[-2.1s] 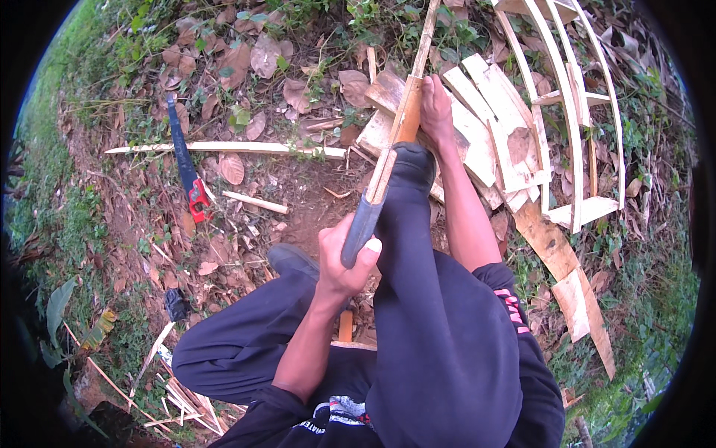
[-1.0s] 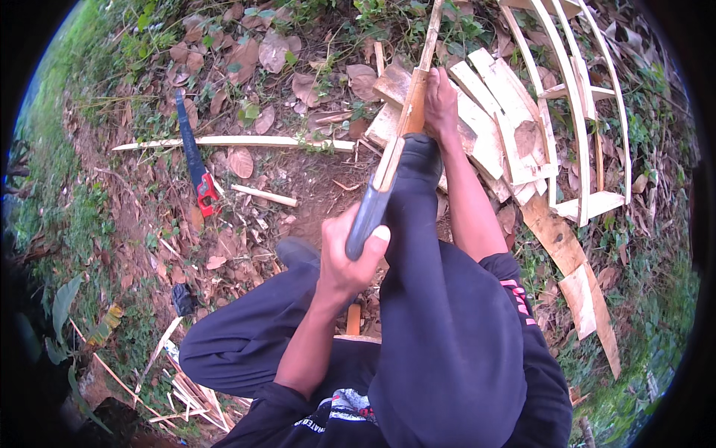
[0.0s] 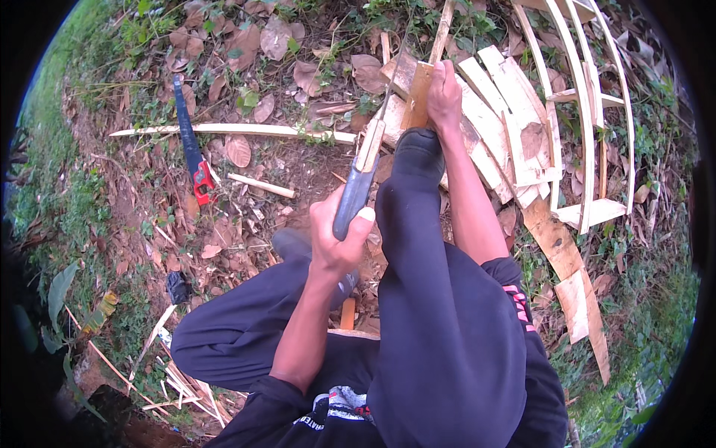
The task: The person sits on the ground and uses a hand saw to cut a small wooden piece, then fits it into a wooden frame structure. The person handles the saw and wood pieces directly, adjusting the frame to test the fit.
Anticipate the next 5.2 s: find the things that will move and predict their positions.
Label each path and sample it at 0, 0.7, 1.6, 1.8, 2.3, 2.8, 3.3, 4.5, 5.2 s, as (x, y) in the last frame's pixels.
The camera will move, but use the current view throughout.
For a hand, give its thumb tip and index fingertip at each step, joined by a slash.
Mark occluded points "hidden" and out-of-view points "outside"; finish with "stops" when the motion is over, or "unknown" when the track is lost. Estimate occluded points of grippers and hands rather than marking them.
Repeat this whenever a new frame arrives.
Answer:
hand saw with orange and grey handle: (373, 137) (390, 145) (319, 127) (317, 124) (311, 127) (290, 139) (272, 153) (316, 138) (349, 142)
small flat orange-brown wooden piece: (418, 99) (425, 105) (415, 110) (413, 114) (412, 111) (413, 114) (424, 117) (394, 125) (399, 122)
left hand: (366, 212)/(367, 202) (377, 226)/(373, 218) (307, 223)/(315, 219) (305, 222)/(315, 221) (300, 222)/(310, 219) (285, 239)/(295, 234) (274, 249)/(285, 241) (303, 243)/(312, 234) (336, 248)/(338, 241)
right hand: (440, 64)/(434, 70) (454, 70)/(446, 81) (428, 83)/(428, 74) (430, 82)/(433, 83) (430, 81)/(440, 88) (432, 83)/(440, 90) (439, 91)/(450, 96) (399, 92)/(405, 91) (411, 91)/(415, 99)

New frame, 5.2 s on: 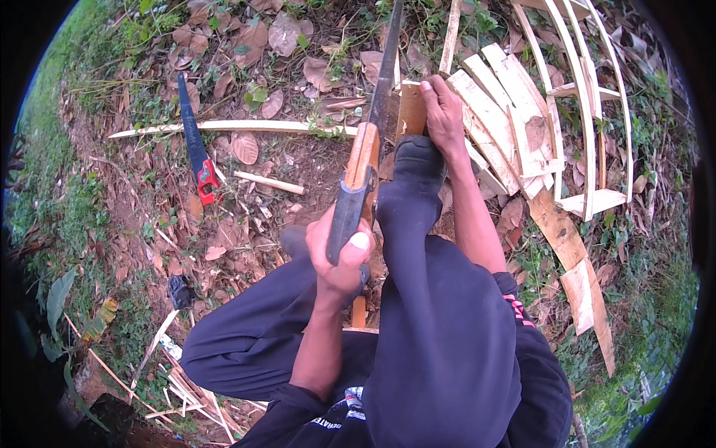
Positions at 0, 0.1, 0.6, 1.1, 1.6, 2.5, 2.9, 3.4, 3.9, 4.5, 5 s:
hand saw with orange and grey handle: (371, 129) (378, 130) (400, 134) (406, 133) (404, 160) (425, 119) (408, 152) (410, 185) (422, 116) (402, 181) (417, 91)
small flat orange-brown wooden piece: (412, 114) (414, 114) (420, 114) (422, 112) (420, 111) (424, 111) (420, 110) (417, 108) (424, 106) (420, 105) (420, 110)
left hand: (362, 234)/(361, 229) (370, 237)/(368, 232) (388, 242)/(382, 231) (392, 243)/(385, 231) (397, 251)/(391, 235) (414, 211)/(403, 210) (402, 252)/(394, 246) (404, 274)/(395, 284) (394, 215)/(387, 239) (390, 261)/(385, 271) (403, 174)/(398, 201)
right hand: (423, 84)/(426, 93) (429, 84)/(431, 95) (434, 85)/(430, 91) (435, 82)/(431, 91) (442, 65)/(433, 83) (447, 63)/(436, 84) (445, 64)/(433, 90) (446, 66)/(437, 87) (436, 65)/(424, 89) (451, 60)/(438, 86) (441, 62)/(431, 87)

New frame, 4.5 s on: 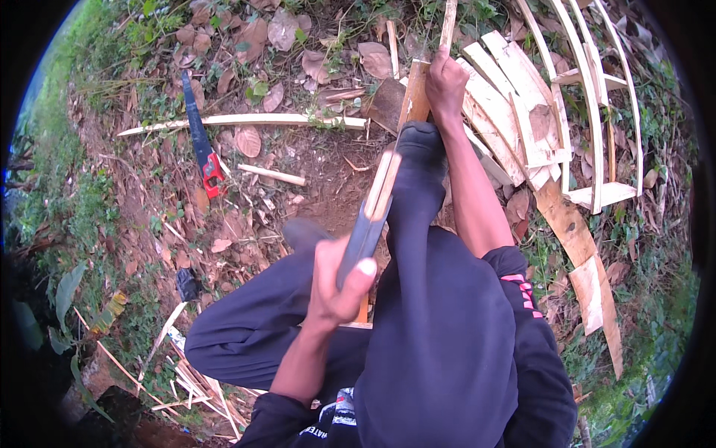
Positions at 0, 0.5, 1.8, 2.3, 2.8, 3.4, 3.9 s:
hand saw with orange and grey handle: (389, 166) (400, 75) (370, 166) (396, 76) (385, 148) (386, 98) (392, 90)
left hand: (376, 247)/(374, 258) (389, 159)/(386, 187) (354, 262)/(358, 278) (392, 174)/(387, 196) (386, 239)/(393, 219) (383, 192)/(377, 213) (368, 194)/(365, 189)

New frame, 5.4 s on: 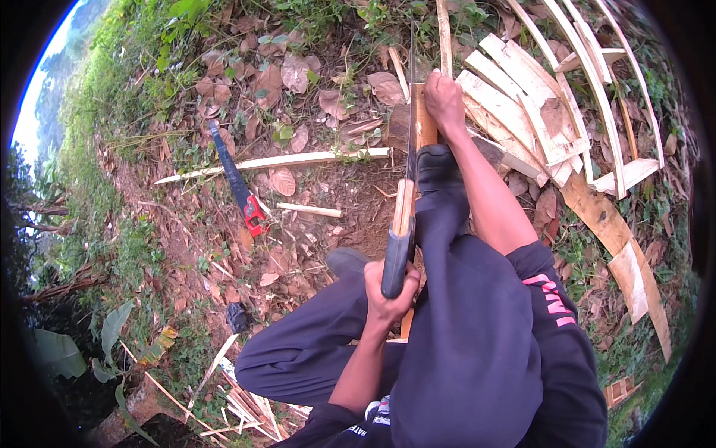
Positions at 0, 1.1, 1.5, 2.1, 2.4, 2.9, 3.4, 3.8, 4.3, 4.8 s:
hand saw with orange and grey handle: (407, 185) (413, 129) (413, 121) (413, 102) (417, 108) (419, 180) (414, 106) (410, 161) (411, 169) (426, 132)
small flat orange-brown wooden piece: (424, 116) (427, 112) (426, 115) (424, 113) (423, 113) (431, 113) (425, 100) (440, 106) (432, 110) (426, 110)
left hand: (418, 251)/(416, 260) (429, 221)/(425, 224) (430, 218)/(425, 226) (432, 197)/(425, 203) (431, 207)/(429, 211) (427, 252)/(418, 254) (430, 200)/(423, 205) (407, 252)/(402, 255) (422, 257)/(422, 255) (434, 230)/(430, 236)
right hand: (433, 76)/(435, 86) (442, 79)/(446, 84) (439, 80)/(444, 85) (438, 85)/(441, 89) (439, 82)/(442, 85) (444, 75)/(448, 81) (439, 75)/(446, 89) (457, 59)/(456, 82) (445, 60)/(446, 93) (438, 56)/(439, 94)

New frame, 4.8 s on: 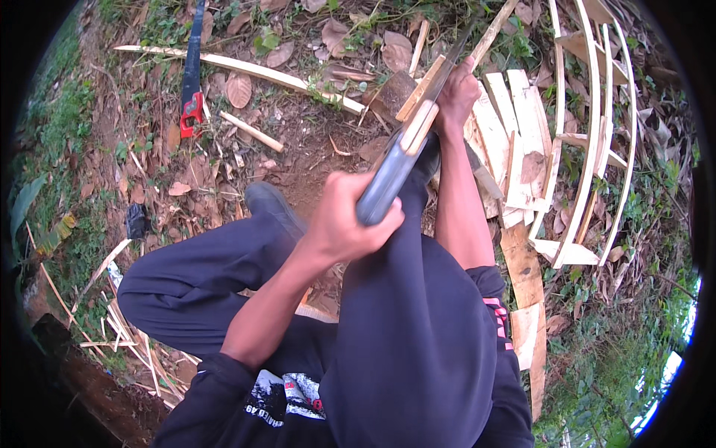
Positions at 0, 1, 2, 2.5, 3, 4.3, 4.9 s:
hand saw with orange and grey handle: (427, 110) (427, 87) (410, 119) (427, 85) (382, 155) (410, 140) (399, 117)
small flat orange-brown wooden piece: (424, 90) (424, 77) (424, 85) (425, 74) (422, 87) (425, 93) (428, 79)
left hand: (385, 210)/(378, 214) (391, 182)/(374, 188) (384, 192)/(386, 188) (389, 179)/(379, 184) (372, 222)/(369, 223) (374, 228)/(367, 230) (380, 184)/(382, 187)

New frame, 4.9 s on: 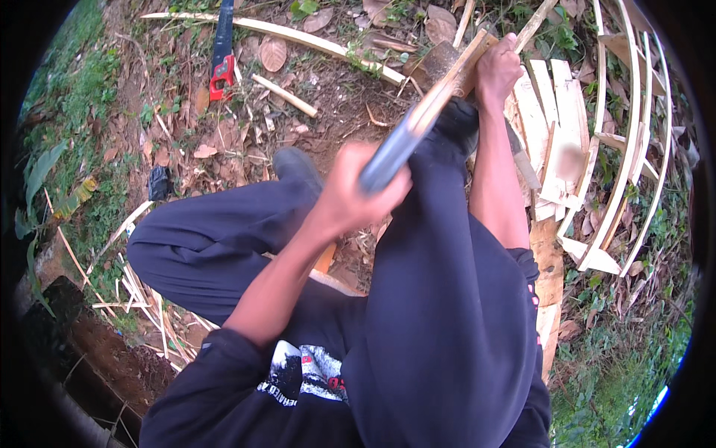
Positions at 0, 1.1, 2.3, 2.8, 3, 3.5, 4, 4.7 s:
hand saw with orange and grey handle: (441, 94) (402, 70) (345, 9) stops
small flat orange-brown wooden piece: (469, 62) (478, 78) hidden hidden hidden outside hidden outside
left hand: (419, 160)/(420, 164) (363, 159)/(363, 166) unknown
right hand: (513, 35)/(490, 60) (529, 56)/(495, 71) unknown

